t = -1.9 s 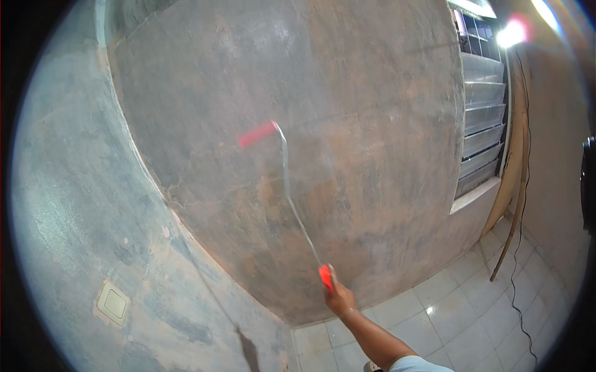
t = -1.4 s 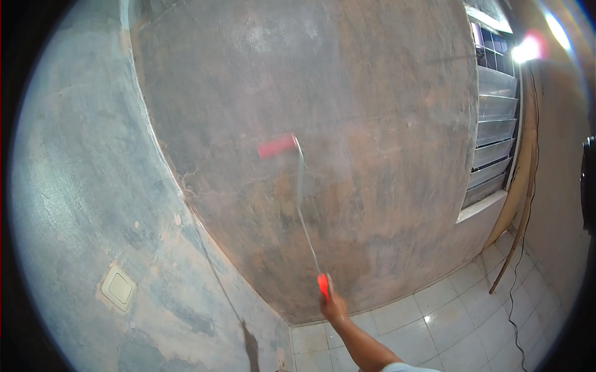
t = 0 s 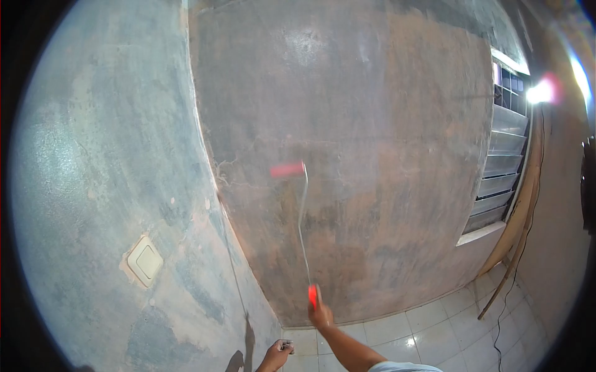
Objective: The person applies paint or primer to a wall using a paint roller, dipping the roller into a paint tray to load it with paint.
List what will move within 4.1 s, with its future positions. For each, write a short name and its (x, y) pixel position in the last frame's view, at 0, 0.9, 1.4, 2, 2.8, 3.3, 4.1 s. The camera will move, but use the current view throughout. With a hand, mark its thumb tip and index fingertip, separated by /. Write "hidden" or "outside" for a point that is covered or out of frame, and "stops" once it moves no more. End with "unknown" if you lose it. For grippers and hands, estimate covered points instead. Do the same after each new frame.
paint roller with red sleeve and orange handle: (300, 230) (288, 174) (299, 215) (289, 185) (328, 185) (332, 195) (324, 194)
left hand: (291, 347)/(291, 342) (276, 347)/(278, 346) (279, 291)/(278, 292) (289, 260)/(298, 264) (313, 257)/(315, 261) (336, 267)/(339, 268) (332, 266)/(334, 266)
right hand: (309, 302)/(319, 286) (295, 263)/(308, 244) (294, 297)/(308, 280) (298, 294)/(315, 265) (371, 340)/(377, 324) (380, 331)/(391, 315) (394, 328)/(402, 314)

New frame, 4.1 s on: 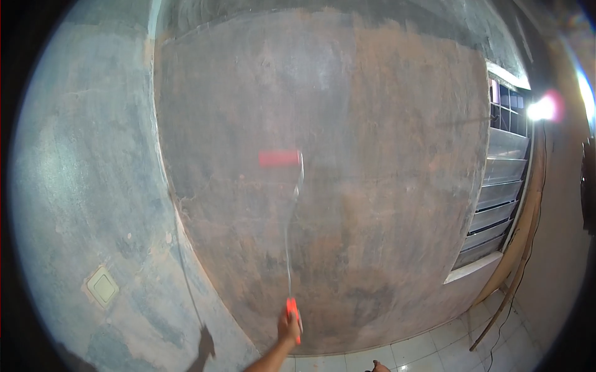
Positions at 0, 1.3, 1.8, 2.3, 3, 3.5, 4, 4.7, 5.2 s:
paint roller with red sleeve and orange handle: (288, 234) (338, 199) (338, 242) (341, 196) (353, 218) (355, 135) (363, 120) (372, 130) (364, 260)
left hand: (291, 310)/(295, 309) (331, 278)/(332, 278) (342, 308)/(347, 308) (348, 278)/(351, 279) (359, 295)/(359, 295) (364, 218)/(365, 226) (370, 199)/(370, 208) (378, 204)/(377, 211) (368, 328)/(367, 329)
right hand: (364, 370)/(376, 356) outside/(363, 360) (355, 364)/(362, 354) (362, 285)/(366, 272) (359, 313)/(363, 301) (360, 244)/(360, 234) (368, 224)/(361, 233) (376, 228)/(368, 236) (364, 342)/(357, 347)

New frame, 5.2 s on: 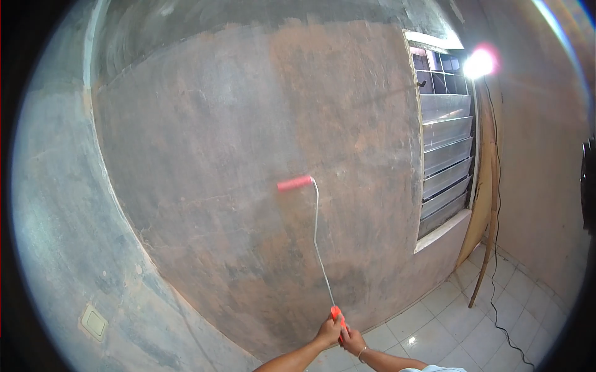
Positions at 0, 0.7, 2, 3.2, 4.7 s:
paint roller with red sleeve and orange handle: (317, 249) (319, 270) (303, 261) (302, 282) outside
left hand: (338, 313)/(340, 314) (345, 327)/(342, 329) (336, 325)/(331, 328) (324, 344)/(315, 351) outside
right hand: (339, 327)/(335, 333) (347, 340)/(346, 349) (337, 335)/(339, 340) (328, 350)/(333, 354) outside

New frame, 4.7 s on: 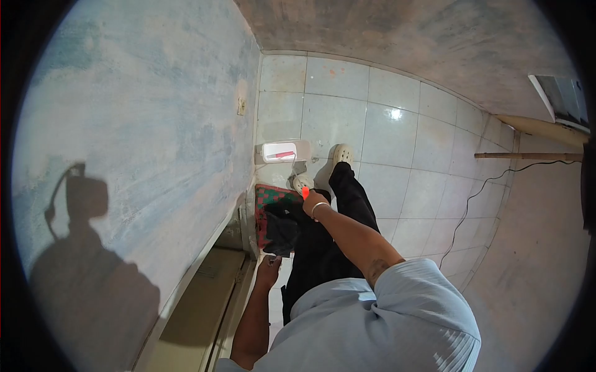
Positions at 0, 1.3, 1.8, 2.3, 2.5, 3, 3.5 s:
paint roller with red sleeve and orange handle: (295, 173) (288, 168) (292, 168) (300, 164) (297, 163) (301, 162) (303, 162)
left hand: (279, 258)/(277, 262) (271, 256)/(270, 259) (270, 251)/(268, 252) stops
right hand: (308, 201)/(309, 205) (302, 191)/(304, 196) (302, 182)/(307, 186) (309, 180)/(314, 183) (303, 177)/(308, 178) (307, 177)/(311, 177) (313, 179)/(316, 180)

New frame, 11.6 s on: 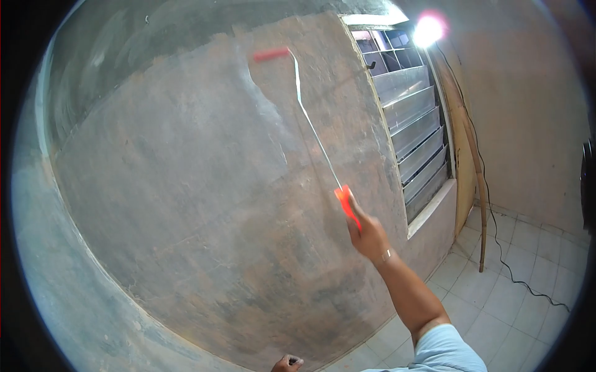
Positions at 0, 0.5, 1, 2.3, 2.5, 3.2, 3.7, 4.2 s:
paint roller with red sleeve and orange handle: (308, 121) (311, 154) (336, 225) (343, 260) (302, 206) (307, 236) (311, 255) (283, 234)
left hand: (300, 362)/(299, 361) (308, 358)/(302, 358) (319, 357)/(315, 357) (316, 360)/(312, 359) (313, 355)/(307, 355) (299, 363)/(292, 362) (300, 365)/(296, 363) (301, 368)/(295, 366)
right hand: (353, 228)/(355, 200) (367, 252)/(367, 227) (380, 295)/(380, 275) (384, 318)/(383, 301) (361, 292)/(361, 273) (359, 311)/(359, 295) (357, 320)/(357, 304) (335, 311)/(334, 296)

